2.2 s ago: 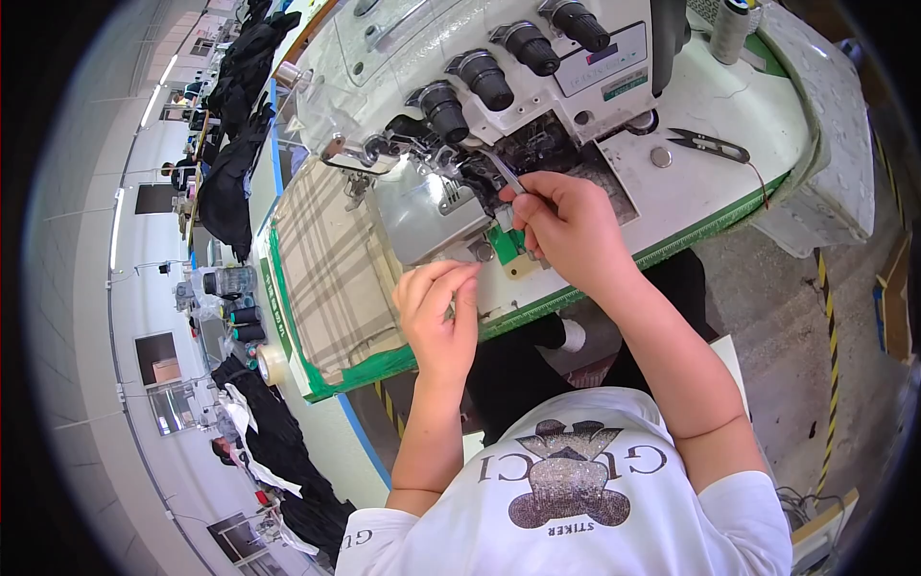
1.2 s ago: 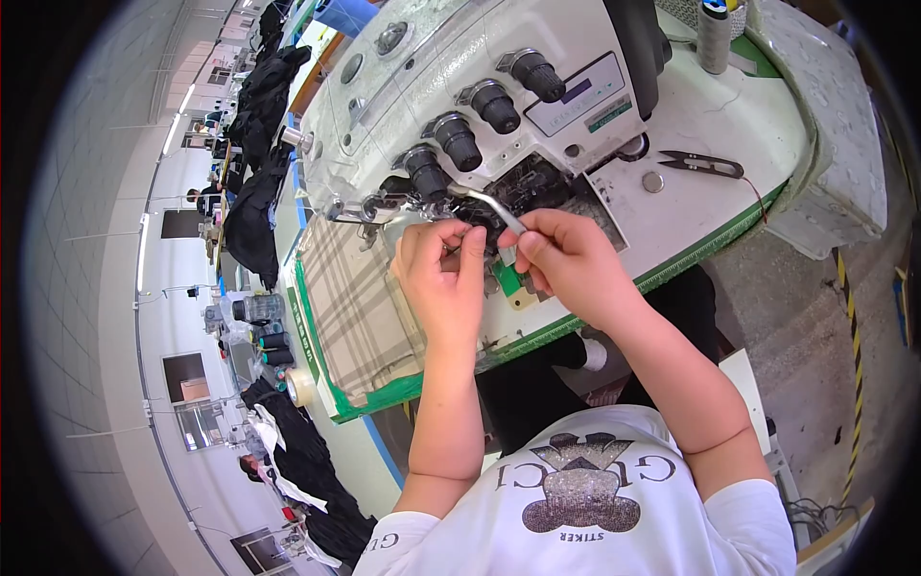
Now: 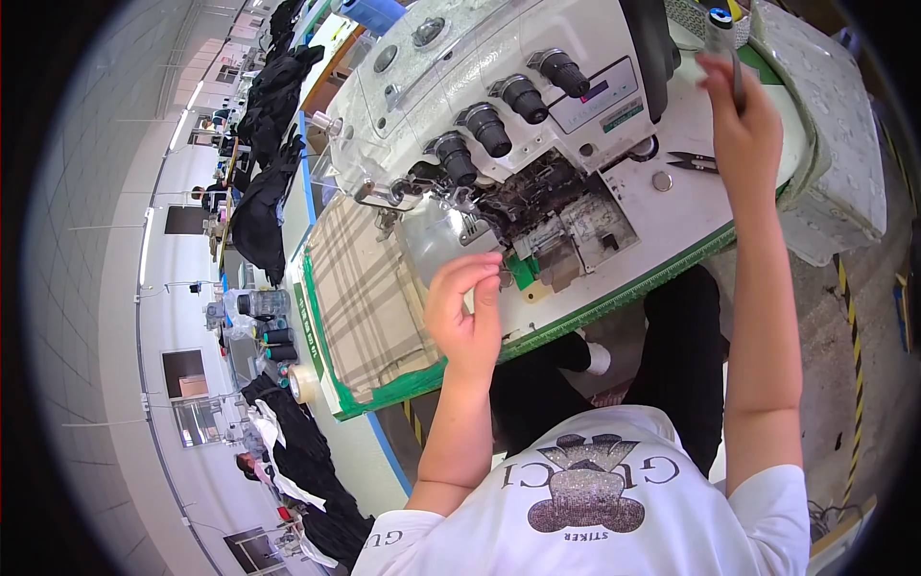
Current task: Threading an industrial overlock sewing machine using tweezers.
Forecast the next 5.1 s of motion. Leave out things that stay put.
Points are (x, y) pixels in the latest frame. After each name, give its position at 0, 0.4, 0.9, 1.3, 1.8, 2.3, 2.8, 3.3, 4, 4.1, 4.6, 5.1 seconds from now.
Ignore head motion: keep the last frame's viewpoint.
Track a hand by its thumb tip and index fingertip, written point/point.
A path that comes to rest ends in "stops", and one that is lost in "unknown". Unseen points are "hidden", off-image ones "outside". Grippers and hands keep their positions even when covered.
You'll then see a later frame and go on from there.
metal tweezers: (735, 75) (710, 20) (521, 212) (564, 216) (715, 149) (683, 20) (663, 1) outside hidden hidden hidden hidden
left hand: (495, 272)/(490, 270) (499, 270)/(496, 269) (453, 266)/(453, 261) (493, 264)/(508, 239) (459, 239)/(476, 228) (450, 250)/(468, 240) (448, 252)/(467, 244) (449, 256)/(466, 248) (460, 252)/(476, 242) (461, 252)/(477, 242) (464, 252)/(484, 242) (468, 254)/(487, 243)
right hand: (709, 72)/(699, 66) (677, 17)/(671, 20) (499, 234)/(489, 242) (532, 244)/(529, 249) (677, 143)/(680, 132) outside/(664, 36) outside outside/(628, 7) (623, 10)/(636, 43) (631, 14)/(628, 31) (628, 1)/(628, 21) (638, 6)/(630, 10)

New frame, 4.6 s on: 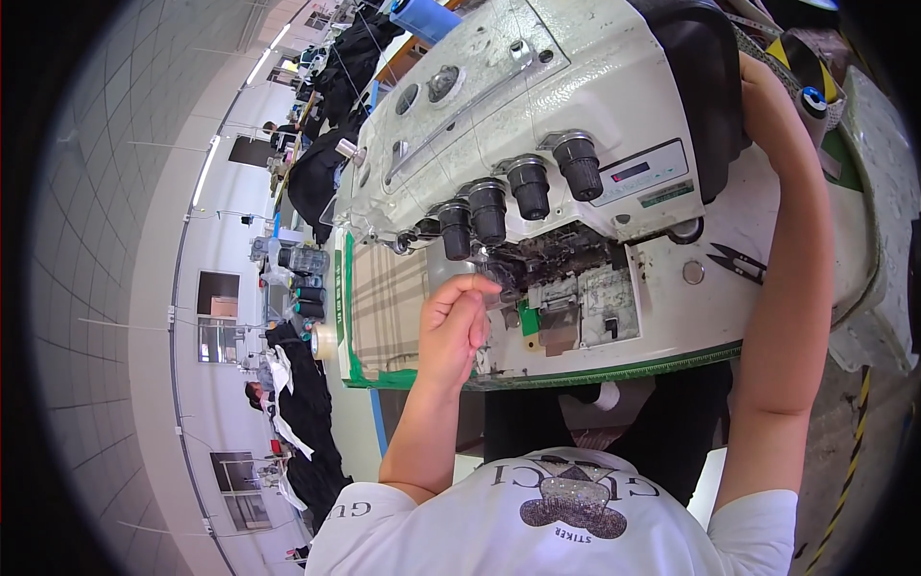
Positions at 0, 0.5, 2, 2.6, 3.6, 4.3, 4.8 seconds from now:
metal tweezers: hidden hidden hidden hidden hidden (704, 280) (675, 331)
left hand: (474, 292)/(494, 288) (478, 293)/(498, 287) (508, 323)/(532, 323) (537, 310)/(559, 308) (660, 479)/(665, 475) (705, 512)/(724, 525) (685, 501)/(706, 508)
right hand: (710, 50)/(708, 72) (720, 59)/(711, 60) (708, 42)/(726, 80) (717, 59)/(730, 85) (716, 68)/(716, 66) (677, 277)/(656, 284) (627, 332)/(589, 317)

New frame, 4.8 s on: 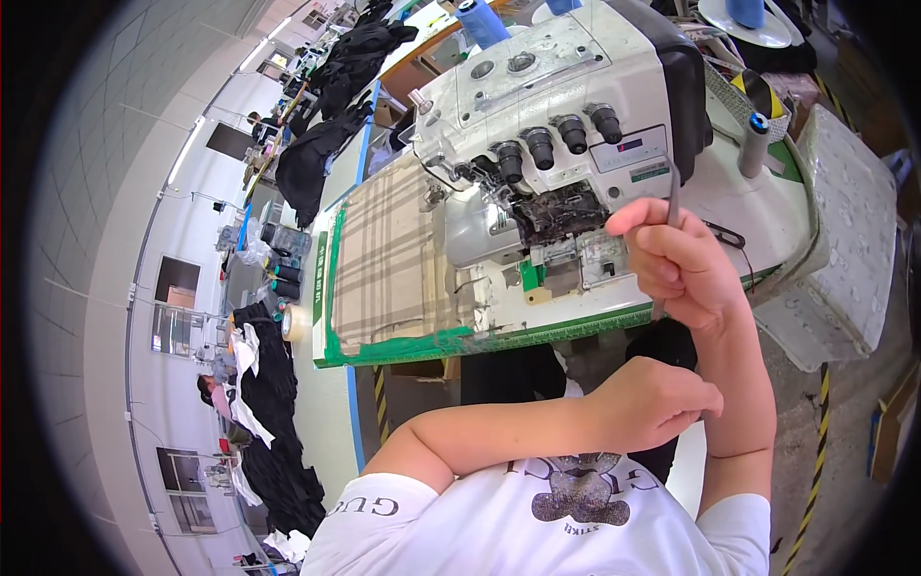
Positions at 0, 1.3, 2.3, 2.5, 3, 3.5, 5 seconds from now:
metal tweezers: (671, 230) (731, 98) (740, 139) (733, 117) (726, 122) (725, 114) (734, 133)
left hand: (692, 407)/(713, 406) (524, 234)/(533, 227) (553, 263)/(574, 263) (576, 292)/(599, 299) (648, 409)/(670, 416) (672, 496)/(685, 497) (513, 244)/(531, 235)
right hand: (637, 235)/(611, 223) (702, 104)/(703, 110) (714, 133)/(717, 133) (711, 118)/(714, 117) (707, 120)/(711, 122) (706, 115)/(710, 118) (721, 126)/(722, 120)

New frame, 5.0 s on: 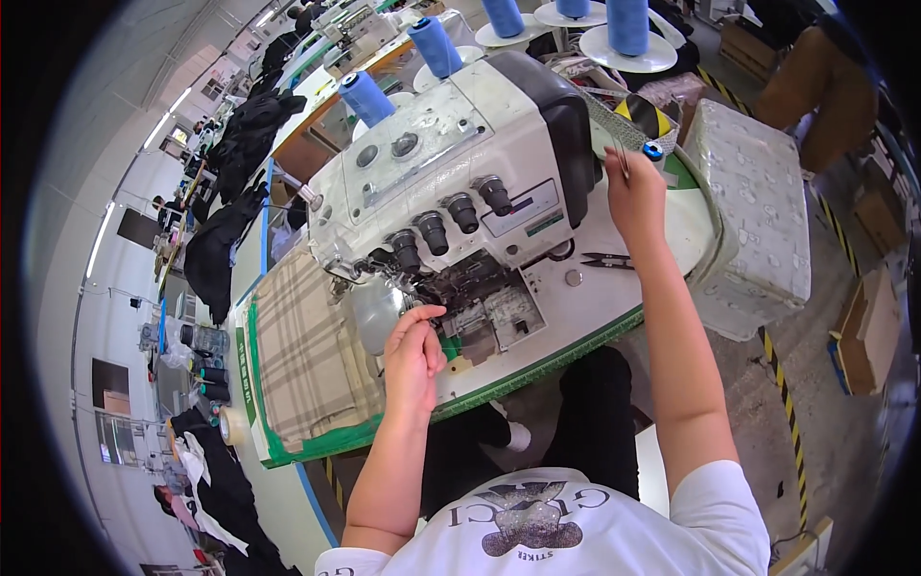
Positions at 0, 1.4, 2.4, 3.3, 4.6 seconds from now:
metal tweezers: (623, 161) (634, 144) (629, 132) (626, 141) (591, 358)
left hand: (424, 321)/(440, 309) (489, 361)/(516, 367) (560, 415)/(576, 415) (650, 532)/(648, 527) outside
right hand: (609, 158)/(610, 152) (604, 153)/(608, 160) (602, 144)/(604, 150) (598, 143)/(600, 150) (562, 360)/(525, 354)

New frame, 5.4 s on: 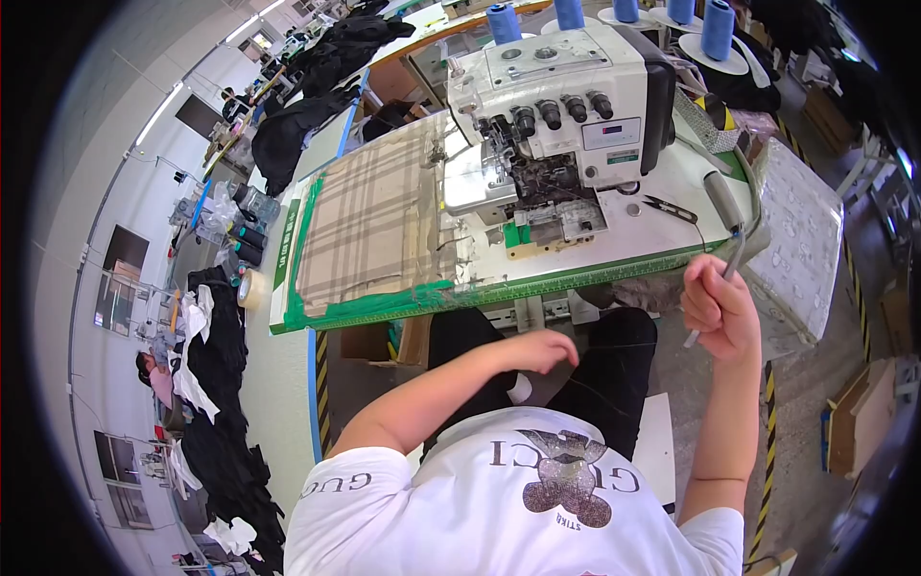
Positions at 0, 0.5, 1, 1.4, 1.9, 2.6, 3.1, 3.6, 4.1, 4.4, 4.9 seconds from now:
metal tweezers: (722, 282) (764, 366) (815, 406) (812, 385) (809, 363) (584, 318) (590, 330) (593, 318) (605, 314) (603, 313) (610, 317)
hinged silver cloth plate: (473, 183) (473, 183) (473, 183) (473, 183) (473, 183) (474, 179) (460, 183) (409, 166) stops
thin sewing thread strand: (622, 346) (607, 370) (597, 388) (589, 400) hidden hidden hidden hidden hidden hidden hidden
left hand: (563, 360)/(573, 368) (536, 219)/(549, 212) (563, 246)/(575, 252) (576, 319)/(581, 318) (562, 379)/(576, 354) (520, 207)/(444, 189) (498, 216)/(427, 186) (402, 202)/(393, 171) (466, 161)/(465, 155) (464, 126)/(463, 129) (427, 114)/(433, 113)
right hand: (710, 269)/(691, 277) (736, 370)/(733, 380) (805, 387)/(808, 372) (873, 408)/(866, 399) (802, 348)/(799, 337) (573, 311)/(567, 293) (580, 325)/(573, 309) (577, 306)/(575, 300) (587, 303)/(589, 301) stops

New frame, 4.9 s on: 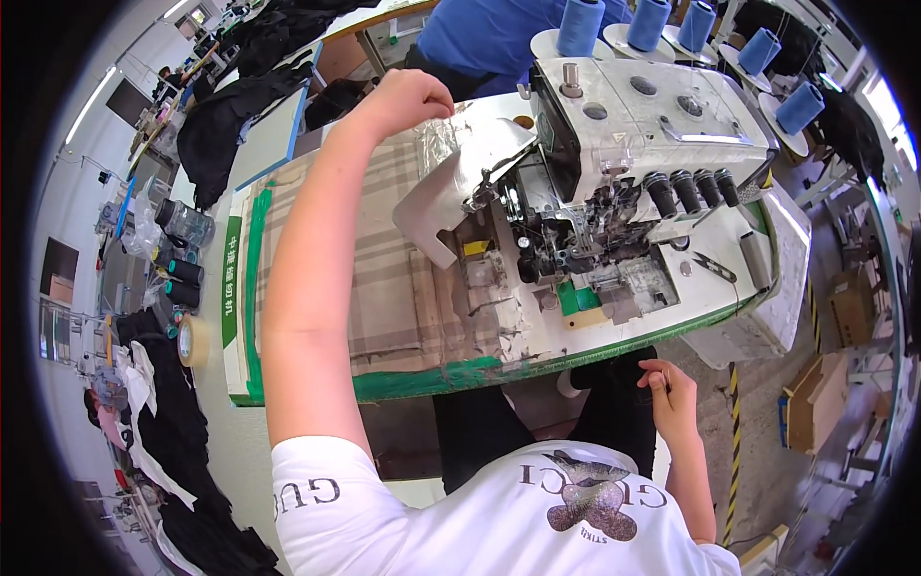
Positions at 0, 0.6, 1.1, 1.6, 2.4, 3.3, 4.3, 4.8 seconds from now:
metal tweezers: (666, 383) (670, 366) (634, 378) (637, 391) (647, 397) (649, 401) (647, 403) (662, 363)
left hand: (442, 116)/(448, 115) (299, 131)/(292, 115) (536, 278)/(535, 261) (538, 255)/(533, 255) (545, 277)/(542, 273) (523, 241)/(521, 243) (495, 218)/(505, 228) (639, 427)/(624, 446)
right hand: (651, 369)/(645, 364) (668, 379)/(666, 365) (634, 386)/(633, 375) (636, 398)/(634, 388) (647, 405)/(645, 395) (649, 412)/(649, 402) (647, 412)/(646, 402) (636, 367)/(618, 359)

